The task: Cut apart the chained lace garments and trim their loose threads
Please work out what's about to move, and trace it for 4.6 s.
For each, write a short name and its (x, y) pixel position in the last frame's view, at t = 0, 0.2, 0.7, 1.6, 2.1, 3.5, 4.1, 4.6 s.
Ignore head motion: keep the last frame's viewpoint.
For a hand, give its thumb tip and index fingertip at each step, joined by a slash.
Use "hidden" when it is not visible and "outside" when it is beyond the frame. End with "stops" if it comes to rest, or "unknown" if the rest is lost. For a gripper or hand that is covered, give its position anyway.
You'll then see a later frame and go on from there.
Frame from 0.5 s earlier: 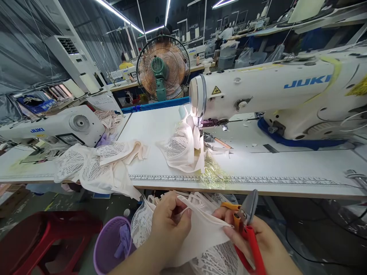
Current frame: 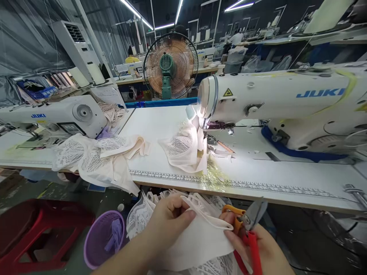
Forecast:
red and orange scissors: (247, 231) (239, 230) (245, 232) (244, 244) (250, 238) (267, 210) (257, 202) (256, 218)
pale pink lace bra: (202, 244) (203, 244) (205, 243) (213, 248) (214, 247) (230, 240) (215, 233) (216, 235)
left hand: (196, 212)/(193, 219) (195, 210)/(195, 220) (190, 206)/(188, 218) (210, 212)/(204, 220) (211, 215)/(210, 222) (226, 201)/(223, 209) (195, 198)/(197, 196) (206, 199)/(199, 179)
right hand: (223, 227)/(222, 226) (218, 232)/(220, 223) (221, 220)/(224, 234) (219, 243)/(222, 228) (224, 241)/(228, 234) (237, 206)/(238, 200) (233, 197)/(237, 198) (230, 213)/(235, 211)

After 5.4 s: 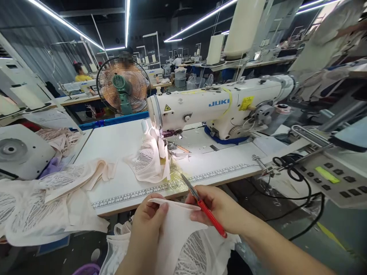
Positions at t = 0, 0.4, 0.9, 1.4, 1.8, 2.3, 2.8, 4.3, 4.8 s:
red and orange scissors: (202, 204) (205, 203) (202, 210) (209, 214) (207, 214) (212, 213) (217, 222) (199, 209) (196, 218)
pale pink lace bra: (185, 241) (188, 239) (197, 251) (187, 244) (185, 244) (187, 243) (183, 236) (170, 234) (167, 244)
left hand: (169, 201)/(164, 203) (173, 203)/(167, 205) (184, 214)/(188, 215) (173, 205)/(169, 213) (179, 205)/(172, 208) (181, 205)/(173, 208) (175, 201)/(171, 205) (161, 199)/(157, 203) (164, 207)/(160, 211)
right hand: (188, 218)/(193, 208) (195, 207)/(203, 210) (192, 215)/(201, 214) (190, 223)/(194, 216) (190, 218)/(198, 217) (187, 218)/(192, 214) (215, 237)/(213, 240) (192, 227)/(203, 222) (193, 239)/(205, 224)

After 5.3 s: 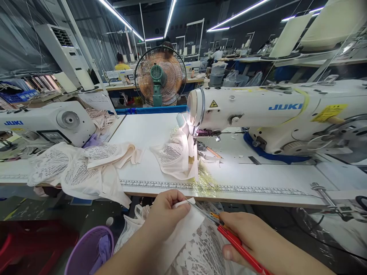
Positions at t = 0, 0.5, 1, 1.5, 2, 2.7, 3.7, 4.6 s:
red and orange scissors: (227, 231) (226, 231) (224, 216) (238, 201) (248, 179) (255, 179) stops
pale pink lace bra: (192, 244) (194, 242) (194, 240) (207, 231) (186, 229) (176, 223) (175, 212) (175, 209)
left hand: (193, 205)/(185, 208) (194, 204)/(187, 207) (189, 199)/(184, 201) (199, 186)/(189, 188) (179, 193)/(175, 190) (167, 198)/(170, 191) (167, 201)/(172, 203) (165, 199)/(170, 204)

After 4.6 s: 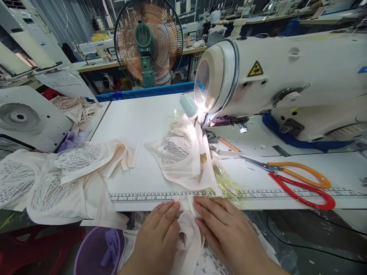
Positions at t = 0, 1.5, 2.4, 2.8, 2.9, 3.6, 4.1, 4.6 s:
pale pink lace bra: (189, 241) (188, 240) outside outside outside outside hidden outside
left hand: (173, 226)/(180, 229) (175, 225)/(181, 227) (171, 220)/(173, 222) (168, 214)/(172, 217) (168, 212)/(175, 215) (135, 218)/(130, 208) (150, 265)/(142, 218) outside/(56, 257)
right hand: (201, 216)/(191, 206) (196, 221)/(190, 205) (193, 214)/(193, 224) (197, 212)/(190, 197) (197, 211)/(188, 196) (214, 255)/(216, 274) (189, 254)/(201, 258) (193, 216)/(199, 233)

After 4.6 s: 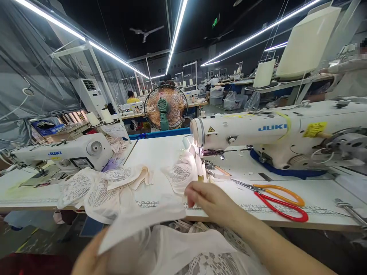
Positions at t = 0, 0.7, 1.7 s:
pale pink lace bra: (169, 241) (126, 169) (121, 169)
pale pink lace bra: (182, 173) (181, 177) (171, 173)
left hand: (109, 233)/(116, 218) (137, 172)/(137, 165) (159, 173)/(161, 167)
right hand: (187, 188)/(191, 201) (184, 188)/(185, 188) (181, 188)/(172, 174)

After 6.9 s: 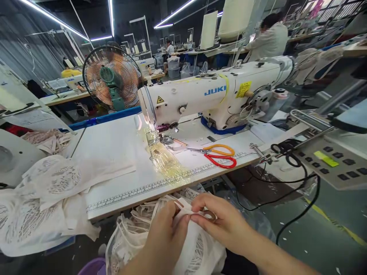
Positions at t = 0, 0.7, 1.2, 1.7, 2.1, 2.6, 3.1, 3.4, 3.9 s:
pale pink lace bra: (194, 244) (197, 246) (196, 247) (194, 243) (196, 246) (194, 240) (202, 244) (192, 243) (191, 241)
left hand: (186, 216)/(188, 219) (187, 220)/(187, 228) (189, 219)/(183, 222) (182, 211)/(181, 213) (179, 212)/(180, 214) (169, 208)/(166, 206) (193, 212)/(192, 220) (188, 210)/(187, 213) (181, 205)/(180, 208)
right hand: (193, 215)/(195, 218) (196, 218)/(202, 222) (196, 219)/(205, 228) (201, 222)/(208, 226) (202, 216)/(210, 222) (202, 209)/(199, 212) (198, 214)/(196, 212) (192, 221)/(193, 216) (193, 219)/(191, 212)

